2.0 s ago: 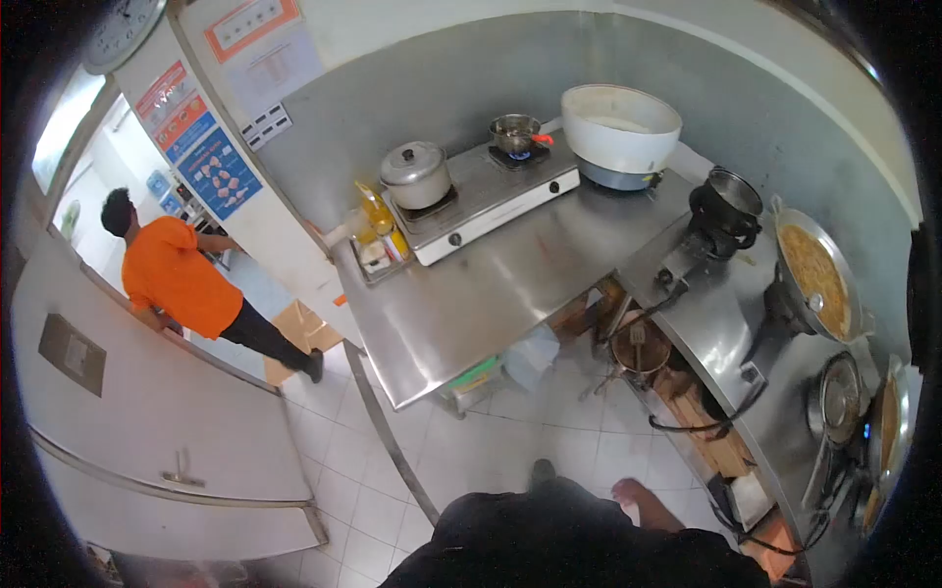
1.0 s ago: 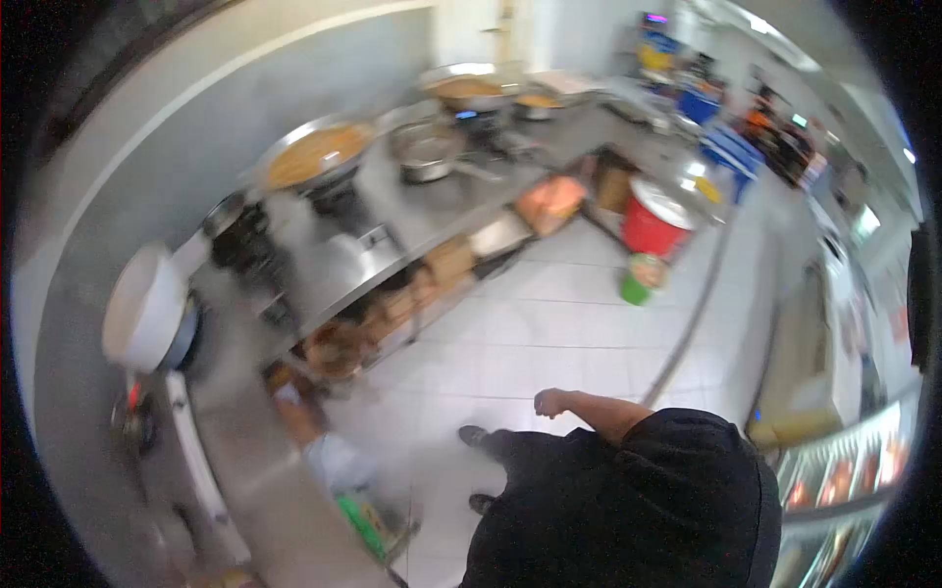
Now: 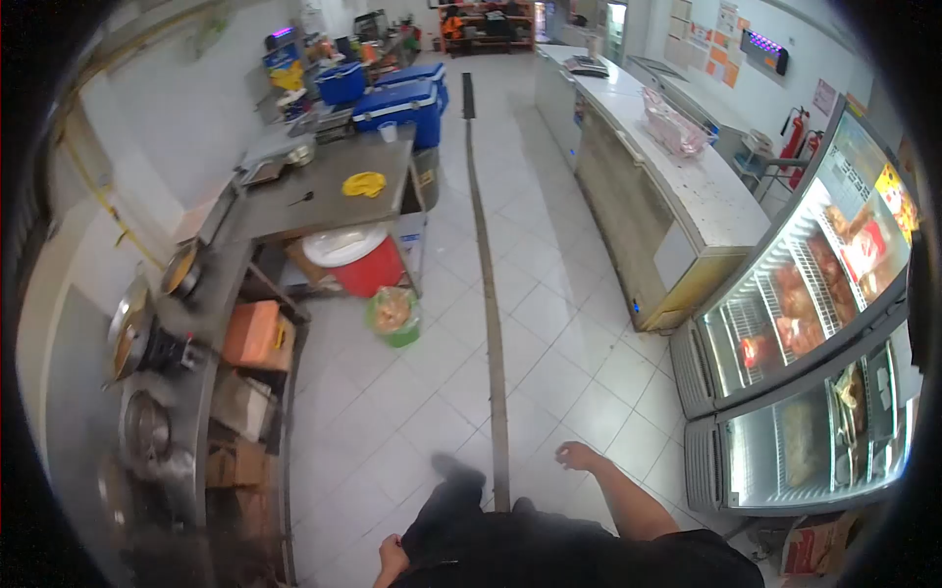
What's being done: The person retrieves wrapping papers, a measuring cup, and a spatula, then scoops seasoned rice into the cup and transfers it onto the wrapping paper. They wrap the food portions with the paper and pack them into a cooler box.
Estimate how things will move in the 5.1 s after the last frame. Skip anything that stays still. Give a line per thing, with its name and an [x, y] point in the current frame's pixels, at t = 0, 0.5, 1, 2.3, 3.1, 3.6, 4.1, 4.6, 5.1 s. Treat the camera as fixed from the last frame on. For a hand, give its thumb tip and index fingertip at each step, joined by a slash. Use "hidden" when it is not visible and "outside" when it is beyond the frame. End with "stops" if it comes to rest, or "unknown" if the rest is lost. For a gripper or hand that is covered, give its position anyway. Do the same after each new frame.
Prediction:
clear plastic measuring cup: [389, 132] [389, 132] [389, 132] [552, 79] hidden hidden hidden hidden hidden
left hand: [401, 544]/[405, 544] [406, 293]/[401, 287] [431, 172]/[433, 173] [470, 91]/[468, 92] [481, 78]/[480, 80] [474, 73]/[473, 76] [477, 61]/[476, 62] [477, 48]/[476, 50] [469, 50]/[468, 53]
right hand: [556, 460]/[557, 456] [582, 342]/[582, 347] [473, 189]/[477, 186] [547, 77]/[551, 70] [586, 74]/[590, 68] [536, 74]/[537, 75] [523, 48]/[523, 50] [515, 45]/[516, 46] [503, 42]/[503, 43]

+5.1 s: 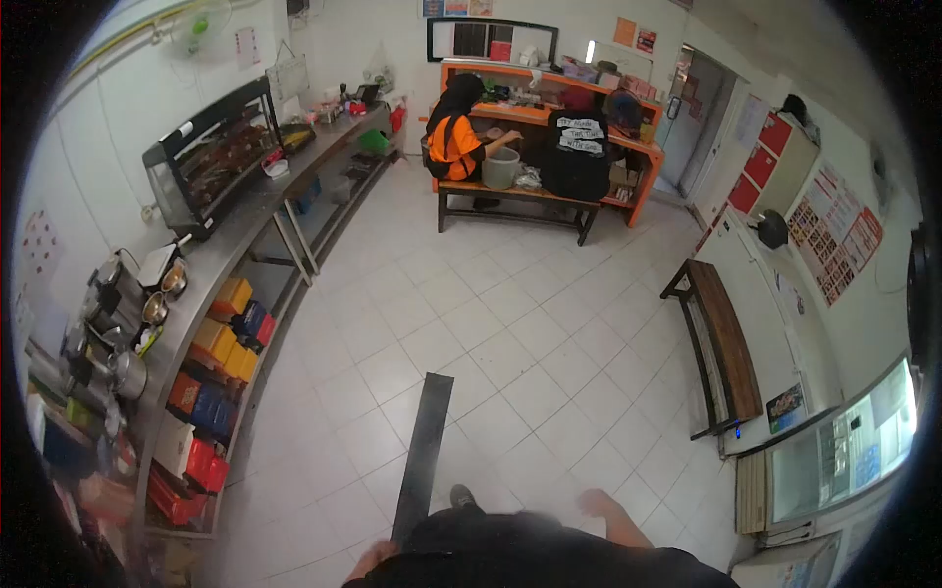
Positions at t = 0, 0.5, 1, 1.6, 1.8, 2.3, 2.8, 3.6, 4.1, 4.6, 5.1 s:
crumpled white paper napkin: hidden hidden hidden hidden hidden hidden hidden hidden [533, 59] [465, 46] [419, 70]
folded white paper napkin: hidden hidden hidden hidden hidden hidden hidden hidden hidden [465, 46] [420, 70]
left hand: [404, 546]/[398, 552] [368, 335]/[366, 339] [338, 298]/[336, 306] [331, 167]/[331, 168] [337, 161]/[336, 162] [357, 116]/[356, 117] [400, 79]/[401, 80] [417, 76]/[416, 79] [426, 76]/[425, 78] [428, 72]/[428, 73] [421, 69]/[423, 70]
right hand: [577, 504]/[575, 504] [546, 408]/[542, 414] [439, 199]/[439, 201] [409, 153]/[409, 156] [401, 136]/[402, 140] [411, 87]/[412, 87] [464, 63]/[469, 62] [531, 41]/[537, 43] [534, 51]/[539, 52] [467, 42]/[468, 43] [420, 68]/[422, 70]

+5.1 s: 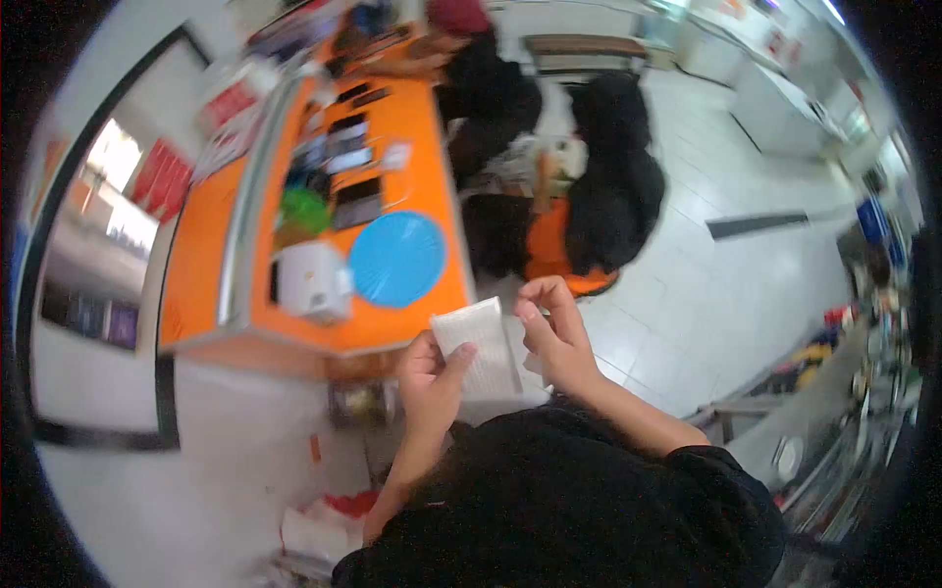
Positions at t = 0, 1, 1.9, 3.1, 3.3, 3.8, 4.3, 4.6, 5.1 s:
crumpled white paper napkin: [484, 350] [828, 245] [837, 198] [874, 149] [877, 148] [880, 170] [872, 172] [874, 178] [880, 182]
folded white paper napkin: [474, 347] [826, 239] [788, 163] hidden hidden [835, 158] [849, 162] [855, 164] [860, 171]
left hand: [469, 343]/[462, 334] [823, 241]/[822, 240] [787, 161]/[785, 158] [809, 158]/[806, 157] [818, 154]/[817, 154] [836, 159]/[835, 158] [836, 156]/[834, 156] [855, 164]/[855, 164] [854, 167]/[853, 165]
right hand: [523, 311]/[523, 299] [832, 246]/[830, 245] [839, 199]/[839, 201] [875, 149]/[875, 150] [876, 148]/[877, 149] [880, 171]/[882, 170] [872, 173]/[873, 173] [874, 177]/[875, 180] [881, 183]/[881, 183]

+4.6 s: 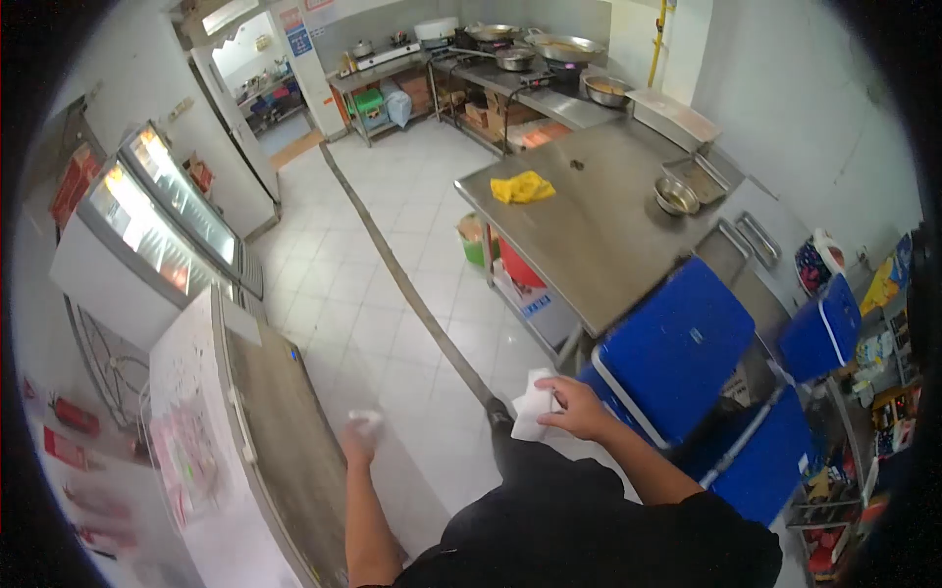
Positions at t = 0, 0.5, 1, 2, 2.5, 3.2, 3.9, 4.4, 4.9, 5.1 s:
metal rice pot: [364, 53] [364, 53] [364, 53] [364, 53] [364, 53] [365, 53] [353, 50] [350, 67] [363, 87] [375, 96]
metal pot lid with black knob: [362, 47] [362, 47] [362, 47] [362, 47] [362, 47] [362, 47] [351, 45] [349, 61] [362, 75] [374, 82]
crumpled white paper napkin: [533, 404] [393, 191] [386, 141] [355, 76] [378, 52] [373, 42] [363, 41] hidden hidden hidden
folded white paper napkin: [365, 425] [333, 313] [321, 245] [335, 94] [343, 59] [341, 57] [340, 56] [351, 76] hidden hidden
left hand: [373, 434]/[363, 423] [348, 382]/[341, 384] [321, 225]/[316, 228] [326, 152]/[322, 155] [341, 59]/[340, 61] [350, 49]/[349, 54] [340, 48]/[342, 51] [354, 57]/[356, 62] [378, 73]/[382, 77] [395, 80]/[396, 85]
right hand: [542, 421]/[539, 388] [398, 186]/[395, 183] [386, 134]/[388, 133] [355, 71]/[355, 72] [377, 49]/[380, 49] [371, 37]/[372, 41] [358, 38]/[359, 41] [338, 58]/[341, 61] [341, 80]/[344, 81] [351, 89]/[352, 91]

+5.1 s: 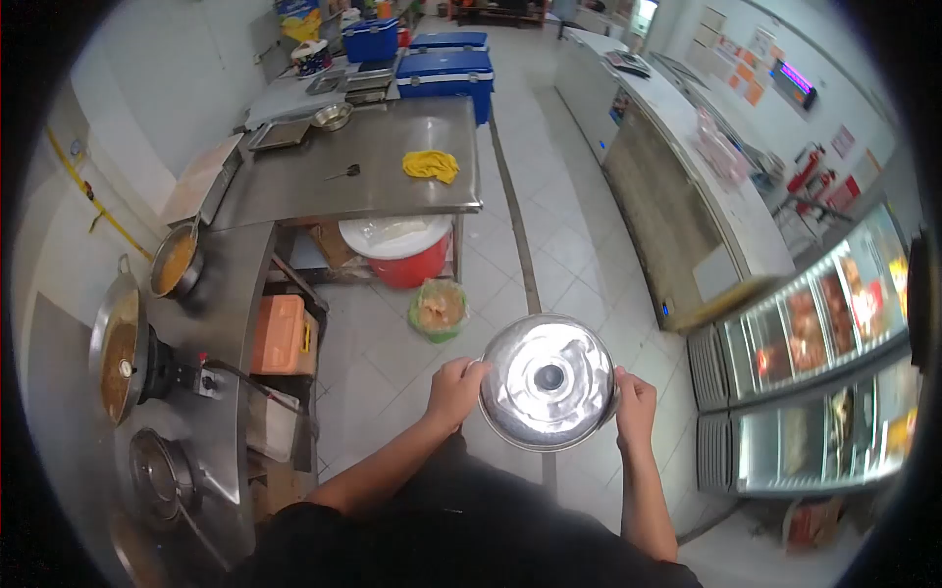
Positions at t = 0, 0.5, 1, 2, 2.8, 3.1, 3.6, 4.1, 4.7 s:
metal rice pot: [546, 387] [509, 210] [465, 160] [406, 152] stops
metal pot lid with black knob: [548, 379] [507, 199] [462, 150] [403, 130] [343, 157] stops
crumpled white paper napkin: hidden hidden hidden [407, 122] [373, 127] stops
left hand: [484, 363]/[479, 377] [464, 192]/[463, 212] [430, 153]/[435, 167] [408, 121]/[399, 120] [338, 143]/[336, 147] [348, 139]/[339, 136] [466, 96]/[460, 96] [470, 73]/[467, 80] [472, 76]/[470, 82]
right hand: [621, 369]/[614, 394] [547, 184]/[550, 204] [475, 126]/[483, 142] [411, 108]/[401, 107] [424, 101]/[416, 99] [443, 89]/[437, 86] [470, 68]/[463, 61] [474, 53]/[471, 44] [476, 52]/[474, 47]

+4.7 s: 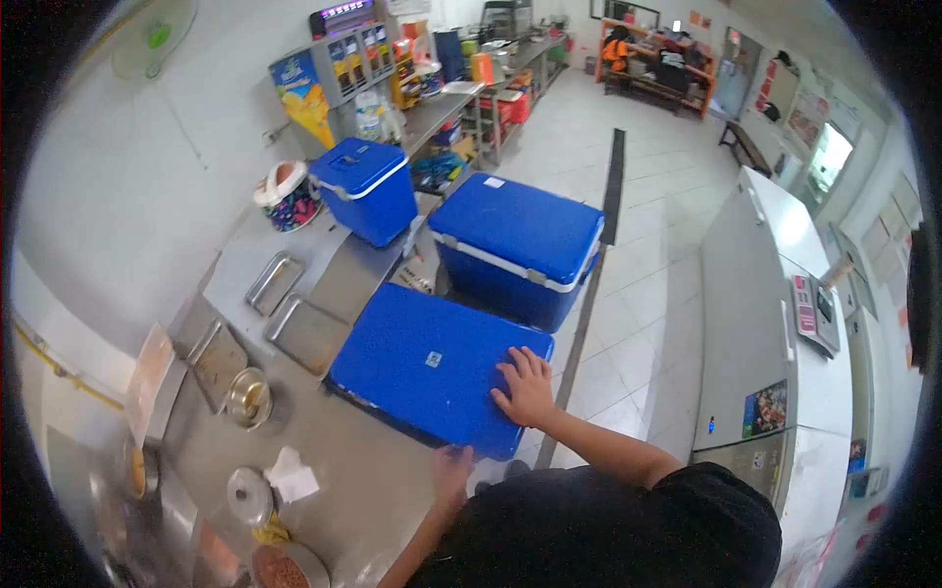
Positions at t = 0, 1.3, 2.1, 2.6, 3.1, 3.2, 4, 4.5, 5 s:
large blue cooler box with hinged lid: [439, 367] [439, 367] [426, 382] [448, 372] [446, 356] [446, 353] [445, 372] [418, 388] [418, 388]
left hand: [466, 448]/[461, 451] [358, 398]/[356, 403] [428, 455]/[413, 445] [425, 357]/[403, 349] [431, 351]/[419, 337] [438, 348]/[424, 333] [445, 369]/[428, 340] [425, 503]/[417, 494] outside
right hand: [497, 392]/[503, 366] [485, 402]/[488, 373] [499, 296]/[499, 282] [535, 201]/[542, 192] [534, 207]/[545, 188] [534, 206]/[544, 187] [536, 210]/[547, 188] [411, 428]/[392, 406] outside

